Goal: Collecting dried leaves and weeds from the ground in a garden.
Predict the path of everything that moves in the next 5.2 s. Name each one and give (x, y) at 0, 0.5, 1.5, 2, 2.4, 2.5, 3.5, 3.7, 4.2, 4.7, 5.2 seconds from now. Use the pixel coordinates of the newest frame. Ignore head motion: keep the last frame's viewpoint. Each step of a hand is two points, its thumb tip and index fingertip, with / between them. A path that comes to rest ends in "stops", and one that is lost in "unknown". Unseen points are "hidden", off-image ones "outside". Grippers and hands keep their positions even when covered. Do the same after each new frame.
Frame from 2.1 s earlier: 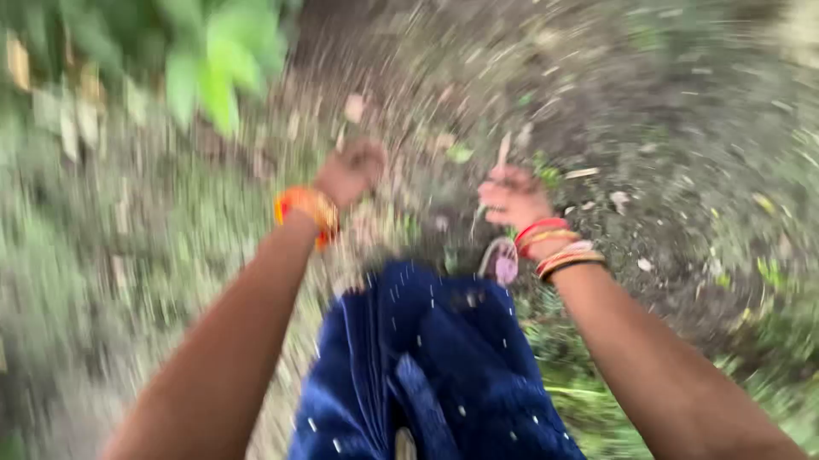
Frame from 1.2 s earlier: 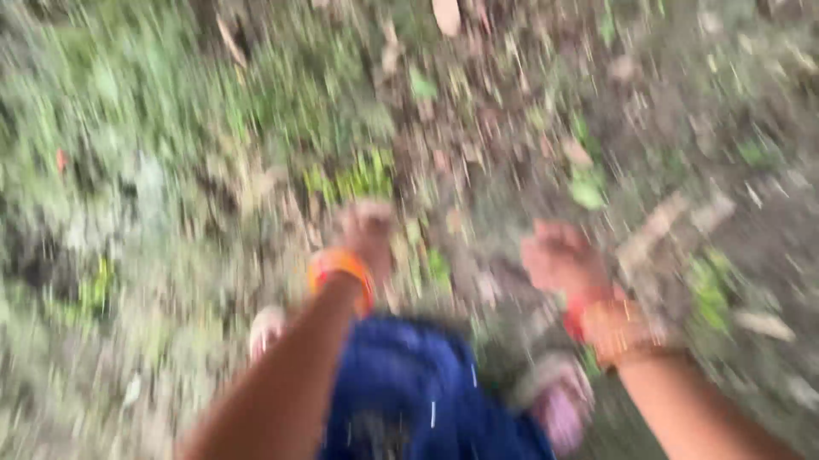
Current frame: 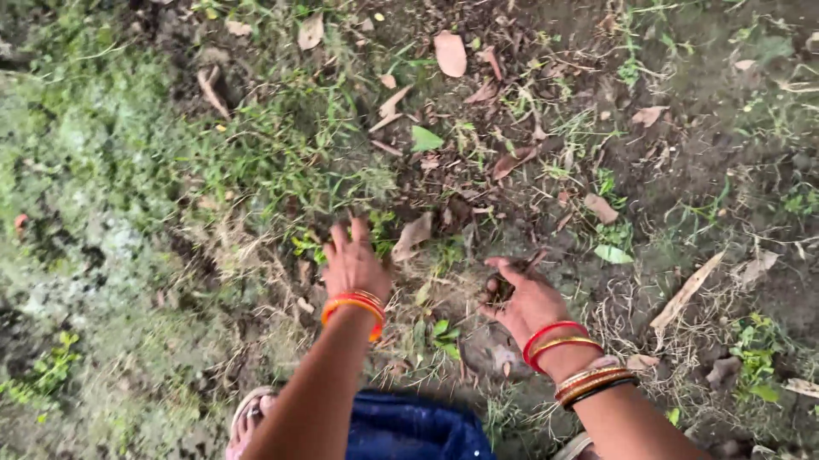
bunch of green weeds and leaves: (346, 234) (484, 234) (574, 279) (597, 329) (747, 348) outside (774, 142) (782, 75) (682, 53) outside outside
pinkish oval dried leaf: (449, 54) (449, 54) (449, 54) (449, 54) (449, 54) (449, 54) (449, 54) (449, 54) (475, 77) outside outside
left hand: (390, 254)/(361, 220) (479, 275)/(482, 275) (566, 300)/(556, 287) (441, 318)/(432, 313) (696, 341)/(677, 325) (790, 369)/(772, 347) (706, 163)/(703, 148) (717, 85)/(707, 53) (449, 61)/(447, 69) outside outside
right hand: (503, 263)/(491, 263) (509, 255)/(495, 252) (569, 269)/(563, 268) (592, 306)/(587, 302) (733, 346)/(683, 331) (795, 347)/(737, 330) (715, 155)/(699, 158) (735, 93)/(718, 98) (645, 81)/(631, 87) outside outside

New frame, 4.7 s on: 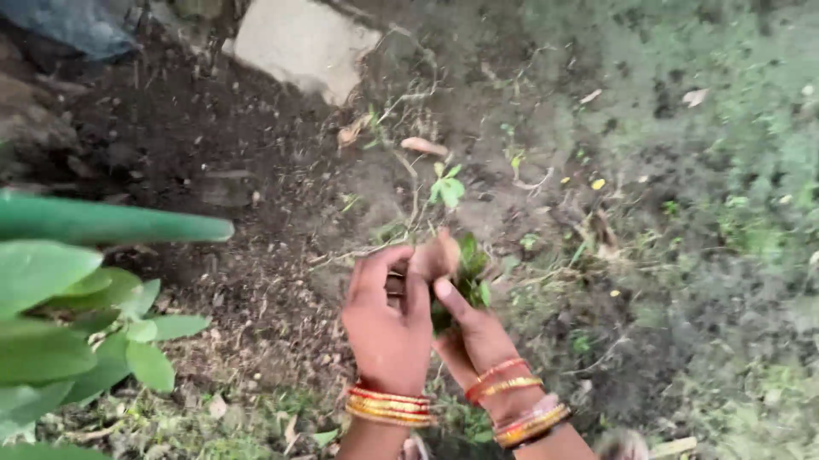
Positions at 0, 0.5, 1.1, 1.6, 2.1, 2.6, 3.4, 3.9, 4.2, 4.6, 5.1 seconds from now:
bunch of green weeds and leaves: (463, 279) (597, 203) (624, 145) (554, 122) (586, 38) outside outside (803, 66) (741, 28) outside outside
pinkish oval dried leaf: (435, 256) (590, 167) (615, 118) (548, 97) (564, 24) outside outside (793, 48) (730, 16) outside outside
narrow brown dried leaf: (424, 147) (424, 147) (424, 147) (437, 151) outside outside outside hidden hidden hidden hidden
left hand: (415, 277)/(411, 259) (505, 213)/(489, 203) (471, 196)/(457, 188) (438, 156)/(433, 142) outside outside outside outside (582, 4)/outside outside outside
right hand: (446, 290)/(435, 275) (590, 183)/(573, 181) (622, 131)/(597, 137) (551, 109)/(538, 108) (573, 34)/(550, 39) outside outside unknown

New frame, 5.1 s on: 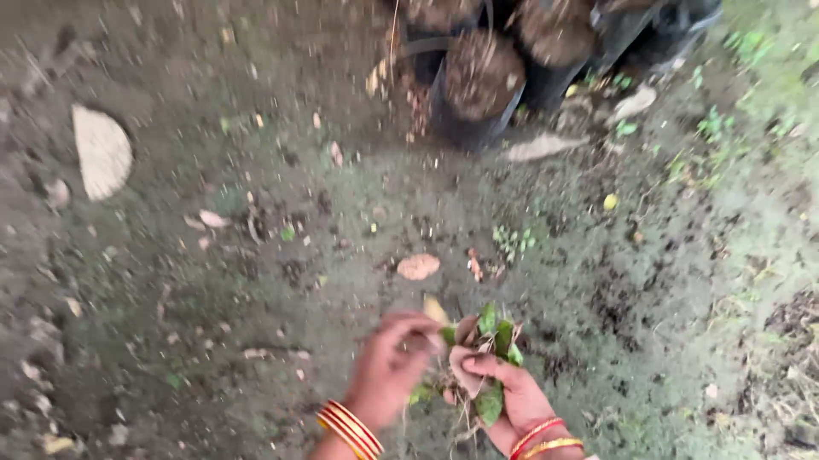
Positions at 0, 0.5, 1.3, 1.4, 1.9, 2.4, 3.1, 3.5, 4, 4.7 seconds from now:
bunch of green weeds and leaves: (484, 363) (553, 276) (617, 243) (635, 240) outside outside outside outside outside outside
pinkish oval dried leaf: (467, 365) (537, 268) (601, 240) (618, 239) (805, 180) (807, 212) outside outside outside outside
small pale yellow leaf: (435, 310) (533, 230) (606, 207) (624, 204) (718, 191) (818, 178) hidden hidden hidden hidden
small orange-brown dried leaf: (417, 266) (416, 257) (441, 254) (496, 218) outside hidden hidden hidden hidden hidden
clump of dry grass: (787, 371) (787, 371) (787, 371) (787, 371) (787, 371) (787, 371) (787, 371) (787, 371) (787, 371) outside
left hand: (429, 342)/(431, 327) (415, 263)/(429, 263) (437, 256)/(449, 257) (490, 231)/(491, 234) outside (702, 126)/(680, 134) outside outside outside outside
right hand: (475, 358)/(466, 337) (550, 270)/(541, 253) (609, 242)/(590, 234) (628, 235)/(604, 230) outside/(784, 169) outside/(793, 199) outside outside outside outside

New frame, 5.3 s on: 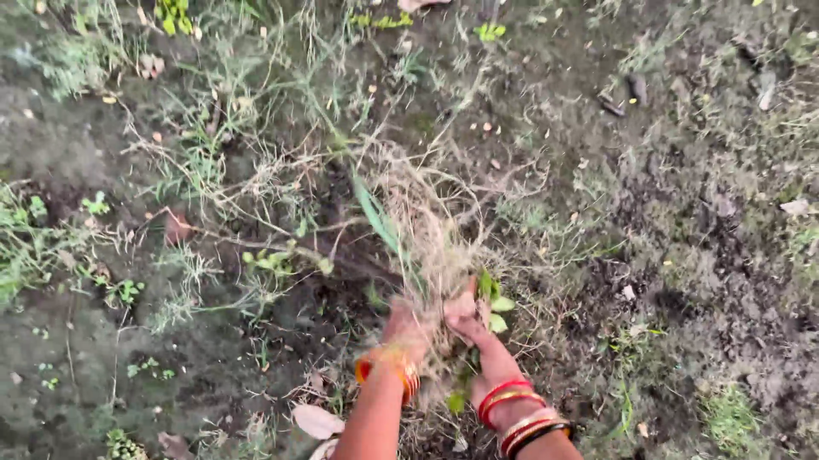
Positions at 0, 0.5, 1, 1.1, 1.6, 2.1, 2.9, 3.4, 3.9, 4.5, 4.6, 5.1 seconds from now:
bunch of green weeds and leaves: (484, 309) (613, 334) outside hidden hidden hidden hidden hidden hidden hidden hidden hidden
clump of dry grass: (422, 249) (488, 267) outside outside hidden hidden hidden hidden hidden hidden hidden hidden
left hand: (396, 298)/(401, 300) (472, 361)/(455, 318) unknown
right hand: (458, 325)/(456, 313) (580, 379)/(557, 336) outside unknown

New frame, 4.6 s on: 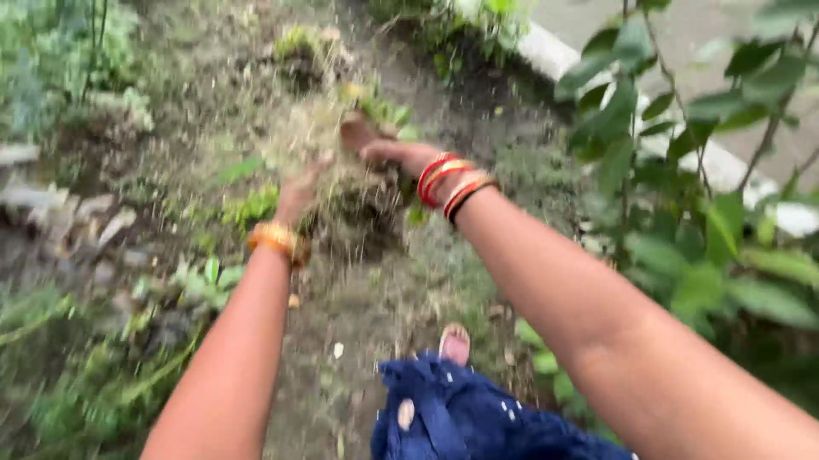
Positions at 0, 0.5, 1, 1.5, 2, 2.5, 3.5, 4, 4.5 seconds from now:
bunch of green weeds and leaves: (381, 118) outside outside outside outside outside outside outside outside
pinkish oval dried leaf: (358, 133) (346, 9) outside outside outside outside outside hidden hidden
clump of dry grass: (340, 176) (327, 82) outside outside outside outside (281, 38) (294, 57) (286, 56)
left hand: (316, 164)/(330, 152) (306, 49)/(321, 56) outside outside outside outside outside/(272, 15) (294, 26)/(287, 34) outside/(288, 2)
right hand: (366, 147)/(366, 157) (357, 16)/(362, 38) outside outside outside outside outside (305, 15)/(302, 21) (306, 13)/(304, 19)

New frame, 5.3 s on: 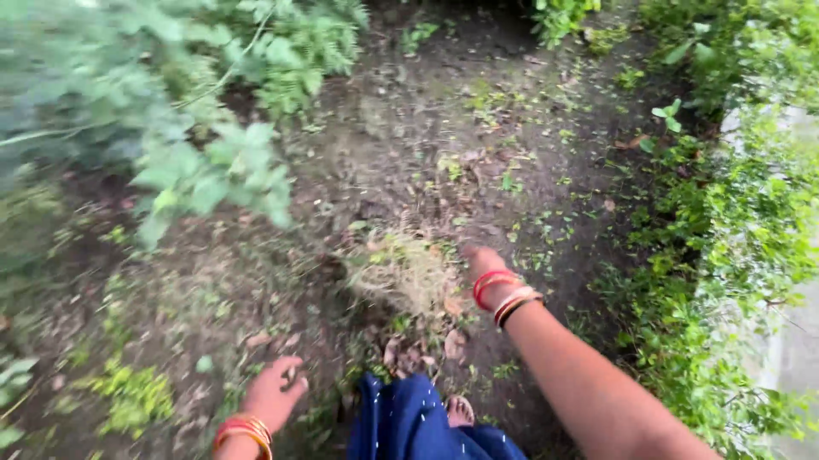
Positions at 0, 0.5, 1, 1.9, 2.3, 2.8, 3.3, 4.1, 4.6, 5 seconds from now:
handful of brown leaf scraps and grass: hidden hidden hidden hidden (192, 420) (192, 385) (245, 340) (287, 344) (275, 333) (272, 340)
left hand: (311, 380)/(304, 356) (205, 450)/(202, 427) outside outside (197, 442)/(192, 420) (192, 400)/(193, 394) (245, 351)/(241, 347) (307, 372)/(296, 359) (271, 351)/(276, 337) (261, 355)/(265, 347)
right hand: (467, 247)/(463, 250) (357, 279)/(356, 271) (217, 384)/(226, 371) (235, 387)/(239, 381) (291, 361)/(290, 353) (276, 345)/(276, 338) (250, 340)/(250, 336) (328, 313)/(324, 302) (290, 340)/(283, 328) (299, 336)/(283, 331)

